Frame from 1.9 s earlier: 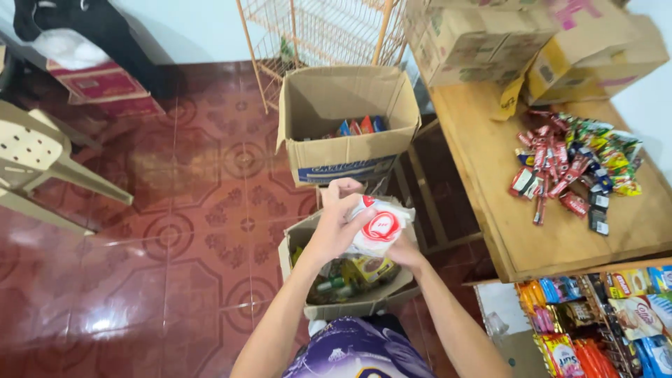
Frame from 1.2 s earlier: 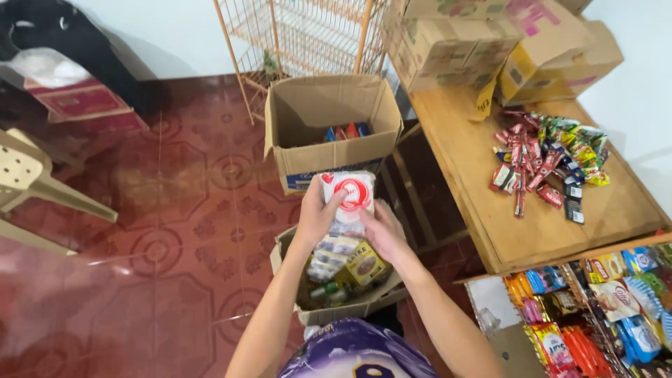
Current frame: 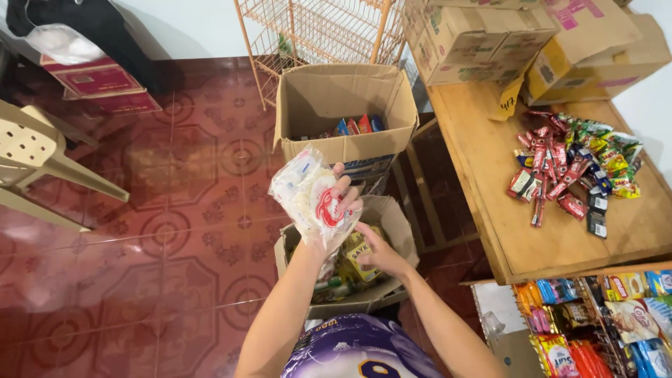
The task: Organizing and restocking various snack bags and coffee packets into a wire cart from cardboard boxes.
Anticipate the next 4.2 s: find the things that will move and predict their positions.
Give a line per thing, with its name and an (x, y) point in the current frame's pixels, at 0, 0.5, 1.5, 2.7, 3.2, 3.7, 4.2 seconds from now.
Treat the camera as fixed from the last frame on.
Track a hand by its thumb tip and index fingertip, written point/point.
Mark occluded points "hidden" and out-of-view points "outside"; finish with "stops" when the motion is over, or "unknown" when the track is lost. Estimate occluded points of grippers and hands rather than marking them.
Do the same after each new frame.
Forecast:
bundle of white noodle packs with red Q logo: (315, 200) (301, 215) (340, 228) (311, 224) (299, 223) (304, 217) (279, 213)
left hand: (319, 174)/(336, 172) (275, 183)/(298, 161) (324, 192)/(342, 204) (292, 201)/(318, 193) (295, 199)/(313, 196) (310, 191)/(325, 188) (276, 182)/(286, 185)
right hand: (356, 259)/(352, 222) (366, 253)/(363, 245) (357, 209)/(359, 196) (365, 231)/(349, 211) (357, 237)/(348, 218) (343, 258)/(340, 236) (352, 260)/(355, 251)

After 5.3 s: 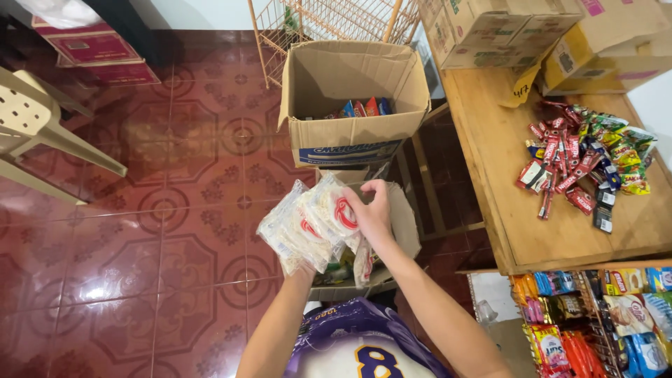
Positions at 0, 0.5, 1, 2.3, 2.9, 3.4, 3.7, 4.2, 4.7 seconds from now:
bundle of white noodle packs with red Q logo: (313, 225) (310, 215) (299, 220) (355, 224) (374, 228) (352, 233) (357, 231) (365, 233) (388, 238)
left hand: (295, 212)/(310, 196) (295, 209)/(314, 194) (296, 214)/(314, 202) (330, 210)/(354, 219) (323, 209)/(334, 209) (318, 210)/(349, 213) (326, 209)/(326, 215) (342, 213)/(330, 211) (358, 211)/(389, 219)
right hand: (346, 192)/(364, 189) (364, 234)/(349, 216) (385, 231)/(374, 219) (385, 230)/(366, 215) (406, 213)/(377, 206) (376, 221)/(369, 210) (384, 213)/(356, 217) (383, 214)/(369, 211) (447, 237)/(429, 230)

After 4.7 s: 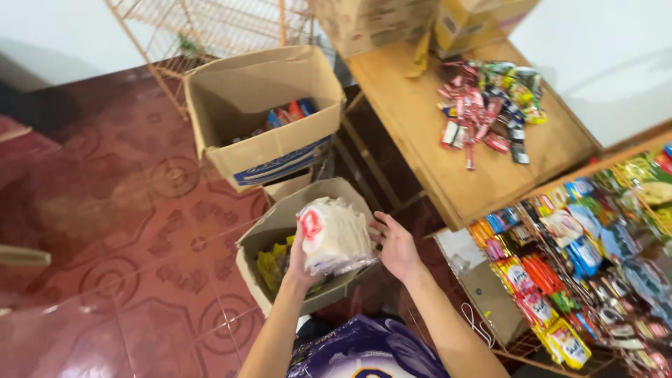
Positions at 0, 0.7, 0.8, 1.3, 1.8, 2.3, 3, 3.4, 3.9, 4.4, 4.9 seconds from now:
bundle of white noodle packs with red Q logo: (336, 237) (451, 267) (476, 275) (621, 319) outside outside outside outside outside outside outside
left hand: (299, 221)/(332, 218) (420, 236)/(451, 239) (443, 241)/(474, 247) (561, 272)/(600, 286) (660, 277)/outside outside outside outside outside outside outside
right hand: (388, 218)/(373, 216) (478, 302)/(477, 281) (500, 313)/(500, 289) (649, 377)/(648, 356) outside outside outside outside outside outside outside

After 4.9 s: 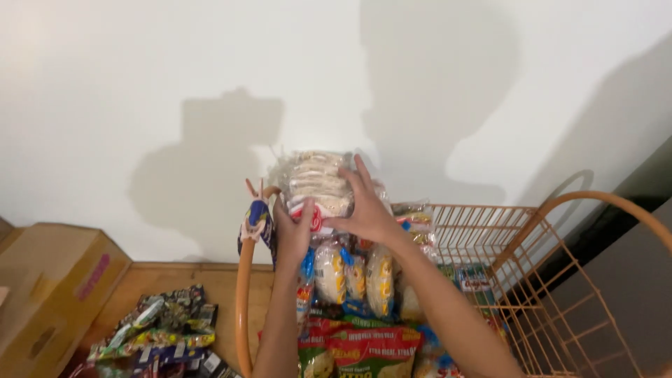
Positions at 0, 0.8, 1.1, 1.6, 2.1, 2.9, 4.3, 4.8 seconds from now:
left hand: (310, 200)/(283, 191) (304, 228)/(294, 227) (326, 255)/(296, 232) (327, 334)/(313, 300) outside outside outside outside
right hand: (324, 226)/(341, 168) (328, 232)/(350, 182) (344, 240)/(360, 202) (367, 308)/(382, 275) outside outside outside outside

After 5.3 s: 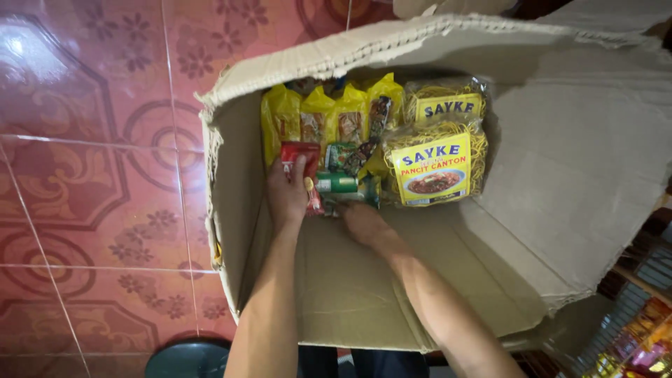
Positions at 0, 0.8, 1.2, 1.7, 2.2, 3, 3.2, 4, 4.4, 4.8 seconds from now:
red Nescafe coffee packet: (301, 171) (304, 163) (305, 162) (308, 163) (309, 171) (326, 178) (336, 209) (412, 261) outside hidden
yellow-green seasoning sachets: (336, 206) (365, 182) (337, 155) (359, 167) (368, 195) (367, 198) (409, 252) outside hidden hidden
dark blue and white sachet strip: (380, 113) (380, 113) (350, 111) (360, 117) (351, 132) (361, 168) (386, 192) outside hidden hidden
left hand: (301, 156)/(294, 158) (303, 157)/(296, 157) (304, 155)/(301, 159) (305, 158)/(301, 162) (305, 163)/(307, 166) (314, 174)/(312, 175) (325, 204)/(311, 198) (433, 305)/(430, 245) outside unknown
right hand: (340, 221)/(334, 208) (367, 173)/(373, 178) (330, 155)/(334, 158) (363, 161)/(366, 160) (371, 185)/(371, 185) (370, 185)/(361, 163) (409, 228)/(395, 193) outside unknown

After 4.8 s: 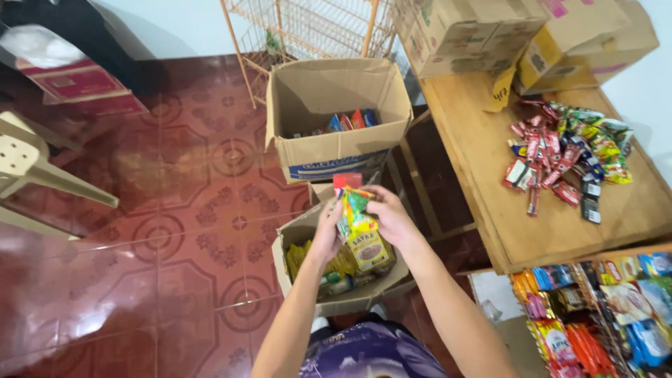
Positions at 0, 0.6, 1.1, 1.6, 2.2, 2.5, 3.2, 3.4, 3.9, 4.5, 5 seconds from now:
red Nescafe coffee packet: (348, 185) (347, 184) (352, 187) (354, 188) (342, 185) (348, 188) (354, 196) (362, 196) (345, 198) (424, 209) (599, 287)
yellow-green seasoning sachets: (358, 212) (359, 216) (358, 214) (358, 221) (353, 214) (352, 218) (369, 216) (356, 224) (369, 215) (425, 235) (584, 316)
dark blue and white sachet strip: (341, 215) (329, 206) (337, 209) (340, 204) hidden hidden (345, 227) hidden hidden hidden hidden
left hand: (335, 202)/(348, 195) (337, 199)/(343, 206) (350, 208)/(348, 196) (350, 205)/(352, 198) (331, 193)/(341, 201) (334, 190)/(347, 202) (332, 198)/(350, 216) (337, 196)/(358, 208) (333, 208)/(349, 199) (423, 236)/(419, 221) (570, 302)/(575, 293)
right hand: (364, 206)/(358, 191) (372, 211)/(363, 197) (374, 207)/(364, 194) (373, 191)/(368, 192) (377, 189)/(370, 198) (359, 196)/(356, 200) (382, 193)/(370, 193) (362, 203)/(369, 204) (386, 198)/(370, 200) (455, 224)/(441, 217) (615, 316)/(612, 294)

